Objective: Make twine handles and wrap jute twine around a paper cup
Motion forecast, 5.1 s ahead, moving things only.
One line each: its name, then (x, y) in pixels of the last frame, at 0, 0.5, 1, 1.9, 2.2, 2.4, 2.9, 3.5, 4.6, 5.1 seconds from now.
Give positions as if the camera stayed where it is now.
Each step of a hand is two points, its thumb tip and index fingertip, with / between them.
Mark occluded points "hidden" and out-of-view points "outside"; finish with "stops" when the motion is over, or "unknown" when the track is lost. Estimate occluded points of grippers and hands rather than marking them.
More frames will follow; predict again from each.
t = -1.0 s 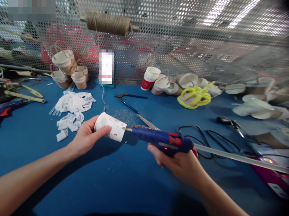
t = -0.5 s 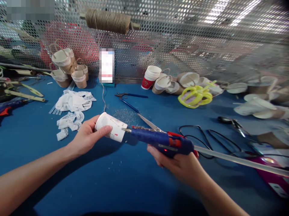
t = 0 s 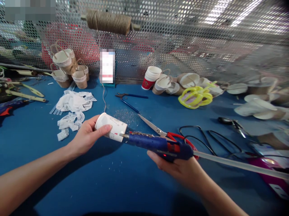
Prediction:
white paper cup: (111, 127) (112, 127) (112, 128) (111, 127) (111, 126) (111, 126) (112, 127) (112, 128) (117, 134) (119, 132)
blue hot glue gun: (163, 146) (162, 139) (161, 136) (162, 134) (160, 144) (161, 140) (161, 135) (161, 132) (163, 106) (160, 112)
left hand: (111, 126)/(113, 122) (111, 127)/(113, 122) (112, 129)/(113, 121) (112, 129)/(113, 122) (110, 126)/(112, 120) (111, 127)/(112, 121) (112, 130)/(112, 123) (112, 130)/(113, 124) (116, 128)/(113, 132) (120, 124)/(117, 128)
right hand: (149, 151)/(153, 156) (150, 149)/(154, 156) (150, 146)/(153, 154) (150, 143)/(152, 153) (146, 151)/(153, 161) (148, 148)/(151, 155) (150, 145)/(150, 153) (149, 140)/(151, 150) (161, 109)/(163, 117) (158, 112)/(161, 113)

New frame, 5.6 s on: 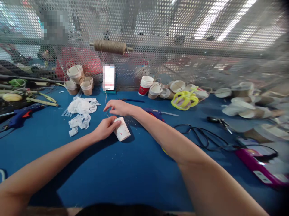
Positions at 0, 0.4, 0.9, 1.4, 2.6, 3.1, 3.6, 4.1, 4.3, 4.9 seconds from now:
strand of jute twine: (106, 95) (108, 94) (116, 94) (121, 90) stops
left hand: (121, 121)/(118, 126) (120, 122)/(119, 126) (119, 121)/(118, 125) (116, 122)/(115, 121) (118, 141)/(115, 144) (118, 142)/(114, 145) stops
right hand: (112, 111)/(105, 112) (111, 113)/(110, 115) (126, 119)/(125, 122) (131, 137)/(133, 142) (130, 139)/(130, 141) (129, 136)/(130, 140) stops

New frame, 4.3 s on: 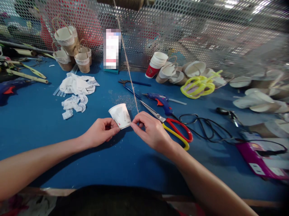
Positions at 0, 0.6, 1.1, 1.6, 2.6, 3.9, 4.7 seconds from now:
strand of jute twine: (128, 68) (128, 68) (128, 68) (128, 68) (127, 70) (136, 69) (135, 72)
left hand: (120, 130)/(115, 132) (120, 130)/(116, 132) (121, 130)/(116, 133) (121, 129)/(116, 133) (121, 129)/(115, 132) (129, 128)/(116, 113) (129, 127)/(115, 115)
right hand: (133, 123)/(134, 127) (132, 123)/(134, 127) (132, 122)/(133, 127) (132, 122)/(133, 126) (133, 125)/(131, 126) (144, 121)/(143, 119) (141, 119)/(136, 117)

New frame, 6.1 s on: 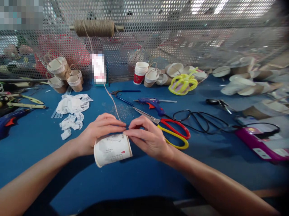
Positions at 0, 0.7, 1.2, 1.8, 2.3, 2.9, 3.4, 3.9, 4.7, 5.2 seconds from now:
white paper cup: (113, 148) (114, 148) (110, 138) (105, 133) (105, 130) stops
blue hot glue gun: (153, 104) (153, 104) (154, 104) (169, 103) (167, 130) (165, 131) (166, 131) (165, 131) (166, 131) (168, 134)
strand of jute twine: (108, 92) (109, 91) (105, 92) (103, 91) (102, 89) (102, 90) (101, 90) (101, 89) stops
left hand: (118, 140)/(127, 132) (117, 147)/(127, 129) (110, 133)/(121, 120) (107, 129)/(116, 115) (108, 127)/(115, 115) stops
right hand: (129, 134)/(124, 135) (128, 134)/(123, 133) (156, 108)/(159, 110) (157, 115)/(157, 116) (151, 136)/(153, 140) (150, 136)/(151, 138) (152, 136)/(152, 138) (152, 137)/(151, 139) stops

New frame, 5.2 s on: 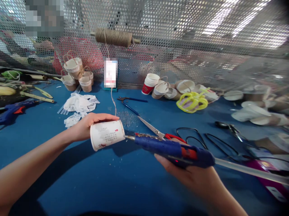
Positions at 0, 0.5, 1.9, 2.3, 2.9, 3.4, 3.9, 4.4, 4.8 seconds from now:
blue hot glue gun: (175, 152) (172, 151) (172, 151) (171, 149) (171, 145) (171, 145) (170, 148) (169, 148) (168, 148)
left hand: (111, 131)/(120, 121) (111, 132)/(121, 122) (111, 133)/(121, 122) (111, 134)/(122, 124) (111, 135)/(121, 124) stops
right hand: (157, 153)/(158, 156) (155, 153)/(156, 157) (156, 154)/(160, 162) (155, 155)/(157, 161) (153, 153)/(155, 160) (154, 152)/(153, 157) stops

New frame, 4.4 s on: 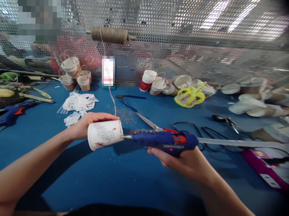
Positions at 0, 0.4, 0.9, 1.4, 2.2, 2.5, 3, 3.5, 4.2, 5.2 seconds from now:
white paper cup: (106, 134) (105, 135) (105, 134) (106, 135) (114, 140) (118, 145) (120, 137) (122, 136) (118, 137) (112, 128)
blue hot glue gun: (166, 141) (164, 141) (165, 141) (165, 141) (158, 122) (148, 124) (152, 123) (154, 123) (147, 123) (160, 141)
strand of jute twine: (110, 91) (110, 91) (110, 91) (110, 92) (112, 92) (114, 94) (118, 95) (119, 96) (114, 95) (106, 94)
left hand: (111, 131)/(120, 120) (111, 132)/(121, 121) (111, 132)/(121, 121) (111, 131)/(120, 121) (112, 134)/(128, 128) (116, 140)/(129, 138) (109, 127)/(114, 119) (118, 134)/(114, 117) (121, 133)/(127, 130) (115, 123)/(116, 122)
right hand: (151, 149)/(151, 152) (150, 148)/(150, 152) (151, 147)/(152, 152) (151, 148)/(153, 152) (146, 129)/(146, 127) (133, 134)/(135, 132) (133, 135)/(136, 134) (135, 131)/(136, 131) (134, 131)/(128, 125) (147, 149)/(149, 149)

